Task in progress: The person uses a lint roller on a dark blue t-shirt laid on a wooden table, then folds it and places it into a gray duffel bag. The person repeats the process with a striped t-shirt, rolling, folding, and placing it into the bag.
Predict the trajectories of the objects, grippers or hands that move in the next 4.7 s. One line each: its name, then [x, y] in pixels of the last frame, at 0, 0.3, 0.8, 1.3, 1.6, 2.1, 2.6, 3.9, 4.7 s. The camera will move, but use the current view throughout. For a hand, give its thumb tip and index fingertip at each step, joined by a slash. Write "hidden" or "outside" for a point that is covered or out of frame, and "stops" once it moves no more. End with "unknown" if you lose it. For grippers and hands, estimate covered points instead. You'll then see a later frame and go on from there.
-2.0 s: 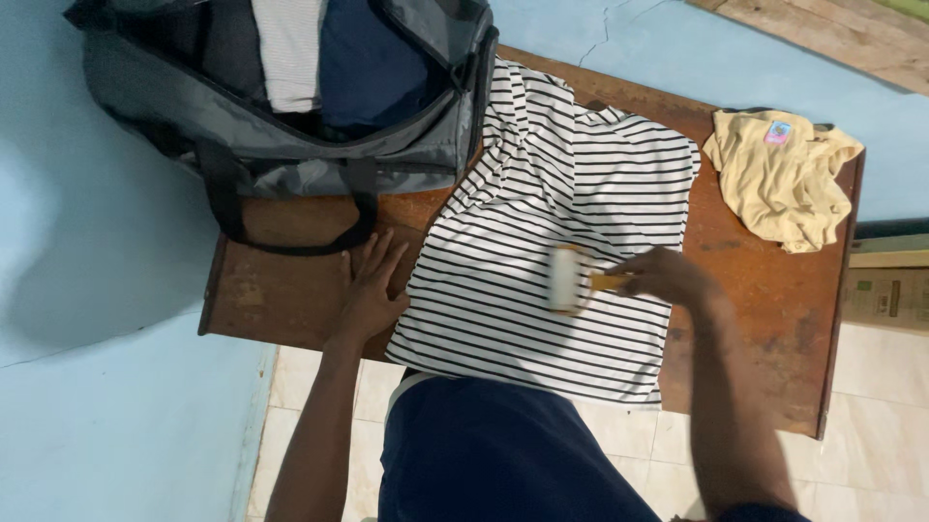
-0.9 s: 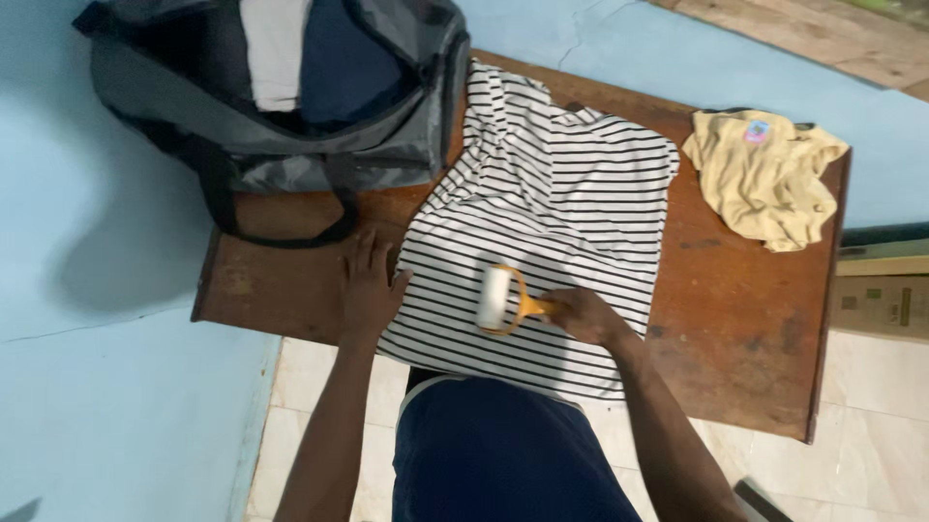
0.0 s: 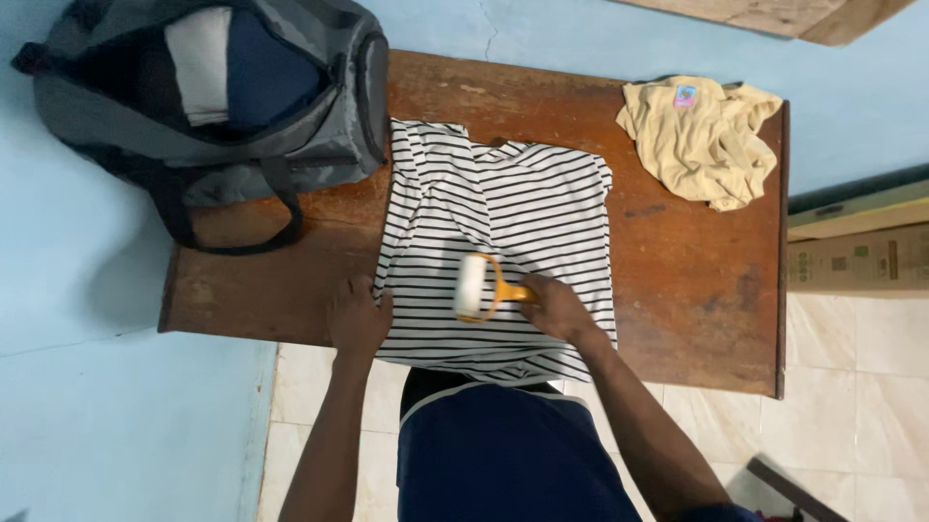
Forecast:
orange lint roller: [491, 289] [479, 305] [486, 316] [486, 316] [486, 316] [486, 316] [480, 309] [558, 323] [455, 324]
left hand: [387, 296]/[368, 288] [366, 296]/[359, 294] [398, 252]/[380, 240] [348, 214]/[346, 222] [385, 219]/[378, 209] [409, 236]/[396, 201] [419, 294]/[414, 264] [458, 345]/[434, 301] [355, 345]/[332, 306]
right hand: [524, 310]/[521, 290] [512, 323]/[509, 305] [590, 227]/[603, 220] [628, 217]/[634, 220] [624, 216]/[632, 221] [607, 285]/[614, 271] [519, 320]/[512, 291] [594, 339]/[592, 325] [478, 333]/[481, 324]

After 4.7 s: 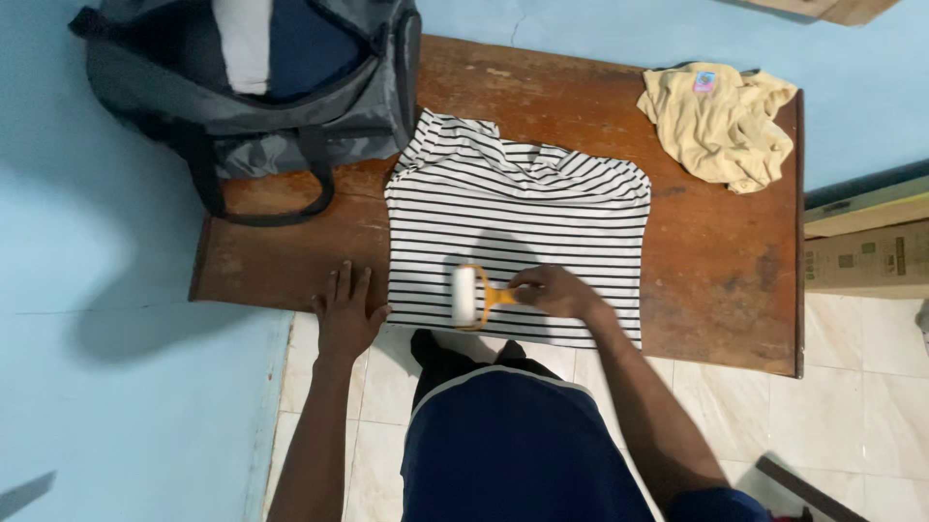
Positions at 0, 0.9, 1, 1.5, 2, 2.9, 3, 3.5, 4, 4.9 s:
orange lint roller: [482, 296] [475, 256] [440, 249] [449, 218] [430, 204] [547, 230] [575, 237] [609, 247] stops
left hand: [388, 308]/[367, 269] [358, 309]/[333, 259] [357, 308]/[332, 259] [354, 307]/[329, 257] [351, 304]/[326, 253] [413, 278]/[397, 230] [425, 277]/[409, 229] [463, 277]/[441, 223] [460, 290]/[437, 232] [494, 284]/[472, 225]
right hand: [513, 294]/[514, 287] [491, 248]/[501, 238] [460, 245]/[467, 234] [471, 212]/[475, 203] [465, 204]/[453, 188] [602, 239]/[586, 221] [634, 239]/[620, 228] [670, 254]/[671, 237] [675, 244]/[674, 233] [672, 248]/[661, 235]

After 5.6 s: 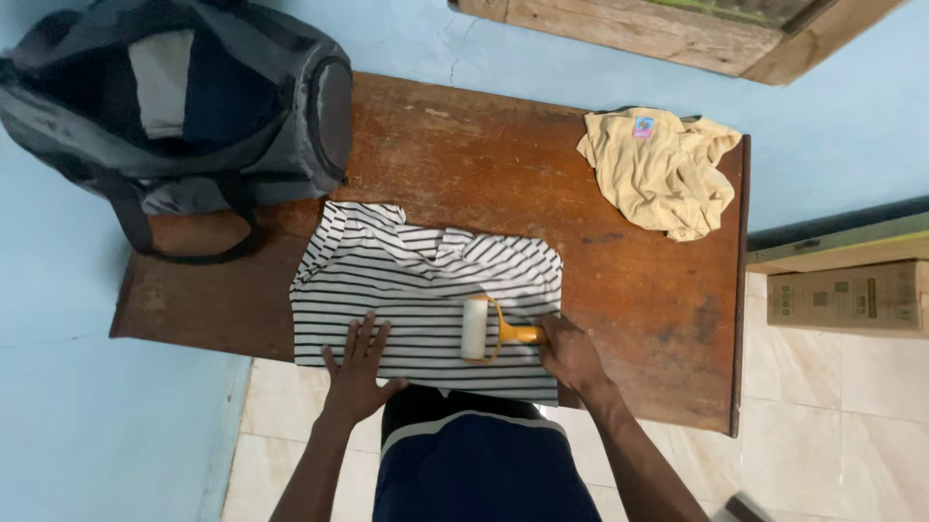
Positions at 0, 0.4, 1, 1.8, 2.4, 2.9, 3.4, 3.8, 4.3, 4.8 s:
orange lint roller: [495, 332] [544, 241] [571, 191] stops
black and white striped t-shirt: [427, 307] [425, 315] [421, 302] [429, 285] [436, 277] [440, 277] [446, 281] stops
left hand: [407, 381]/[387, 325] [373, 331]/[366, 305] [345, 232]/[319, 217] [386, 237]/[385, 207] [456, 206]/[461, 179] [504, 192]/[495, 189] [501, 193]/[495, 183] [492, 186]/[494, 177] [497, 248]/[514, 219] [511, 261]/[524, 216]
right hand: [547, 347]/[538, 324] [570, 281]/[569, 273] [460, 257]/[473, 233] [507, 231]/[522, 216] [530, 233]/[542, 226] [543, 233]/[547, 221] [566, 241]/[573, 237] [579, 232]/[591, 227] [584, 234]/[596, 239] [592, 258]/[605, 259]

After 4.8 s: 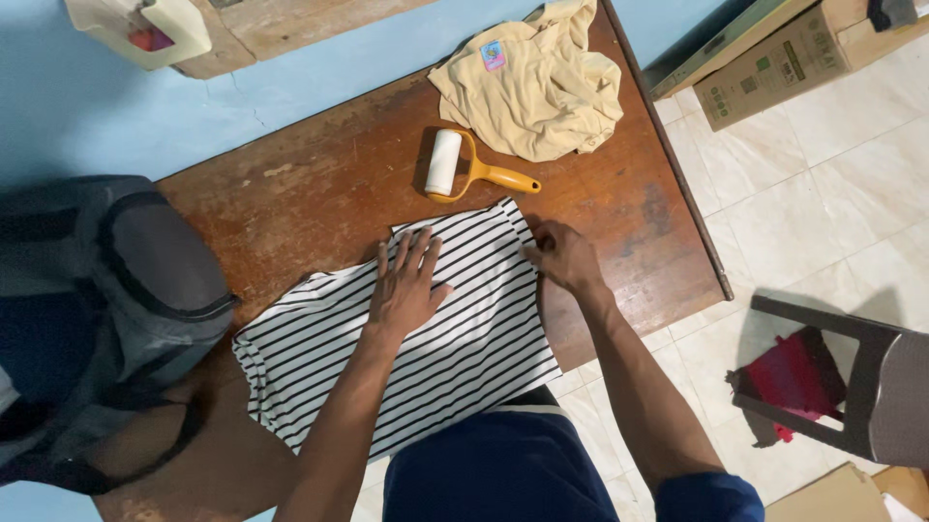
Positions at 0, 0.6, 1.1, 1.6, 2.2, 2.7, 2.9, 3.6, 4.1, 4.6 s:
orange lint roller: [469, 168] [469, 168] [469, 168] [475, 196] [532, 318] [558, 307] [491, 329] [529, 261] [519, 237] [455, 261]
left hand: [448, 289]/[436, 239] [449, 292]/[441, 243] [484, 350]/[455, 295] [425, 396]/[382, 363] [449, 415]/[380, 364] [455, 407]/[401, 354] [473, 402]/[416, 343] [472, 398]/[412, 339] [474, 400]/[412, 340] [451, 393]/[398, 346]
right hand: [524, 245]/[537, 235] [547, 260]/[553, 240] [539, 235]/[541, 218] [531, 232]/[511, 207] [569, 332]/[558, 324] [590, 320]/[581, 304] [531, 341]/[521, 328] [572, 270]/[556, 255] [561, 237]/[547, 224] [486, 267]/[478, 257]

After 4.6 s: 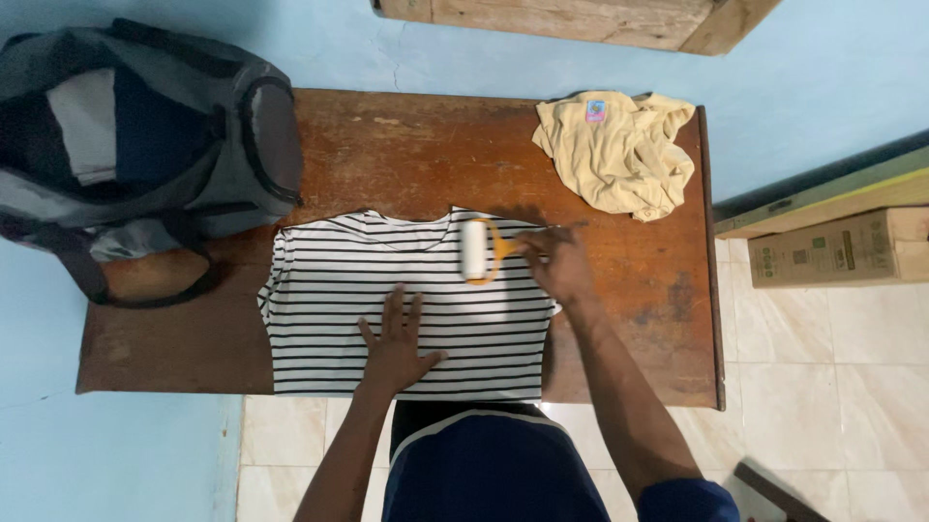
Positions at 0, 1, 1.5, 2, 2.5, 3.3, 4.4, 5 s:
orange lint roller: [493, 249] [465, 259] [509, 284] [482, 321] [410, 350] [393, 357] [345, 352] [338, 358]
left hand: [446, 357]/[418, 295] [413, 370]/[380, 303] [412, 372]/[376, 305] [378, 377]/[338, 331] [339, 388]/[312, 347] [263, 407]/[240, 374] [227, 433]/[229, 392] [219, 424]/[225, 392]
right hand: [525, 247]/[522, 236] [497, 261]/[493, 247] [538, 278]/[539, 266] [510, 322]/[511, 304] [437, 351]/[442, 336] [432, 363]/[411, 341] [393, 350]/[377, 336] [385, 369]/[370, 342]

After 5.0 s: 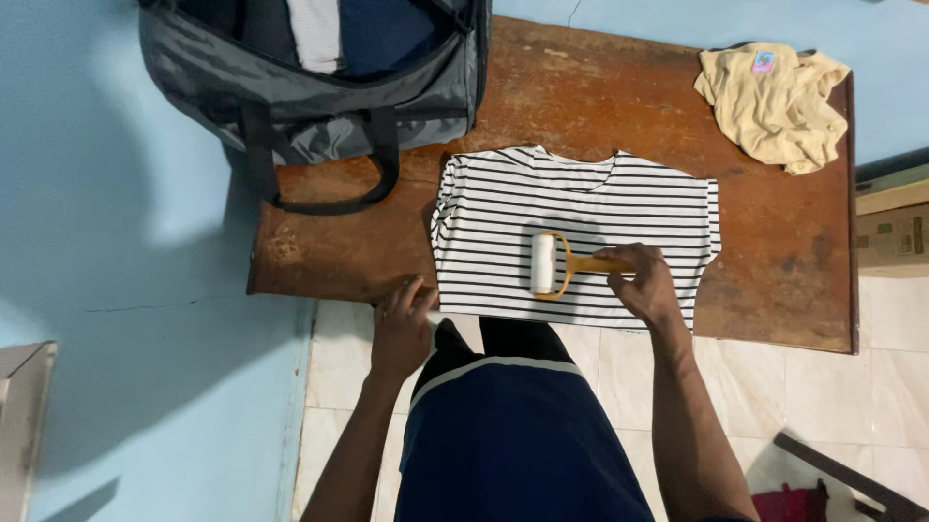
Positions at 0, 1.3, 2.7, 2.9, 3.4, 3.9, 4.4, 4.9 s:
orange lint roller: [565, 264] [468, 205] [632, 197] [673, 145] [706, 121] stops
black and white striped t-shirt: [573, 241] [572, 239] [574, 232] [574, 232] [578, 237] [606, 206] [621, 222] [597, 266]
left hand: [422, 321]/[432, 290] [426, 214]/[420, 210] [484, 200]/[475, 163] [488, 175]/[485, 150] [488, 162]/[484, 150] [520, 110]/[515, 101] [525, 140]/[514, 136] [490, 290]/[498, 289]
right hand: [610, 279]/[597, 252] [517, 219]/[507, 195] [691, 194]/[685, 176] [714, 162]/[720, 148] [704, 155]/[717, 141] [743, 133]/[734, 141] [796, 170]/[795, 177] [725, 315]/[732, 291]

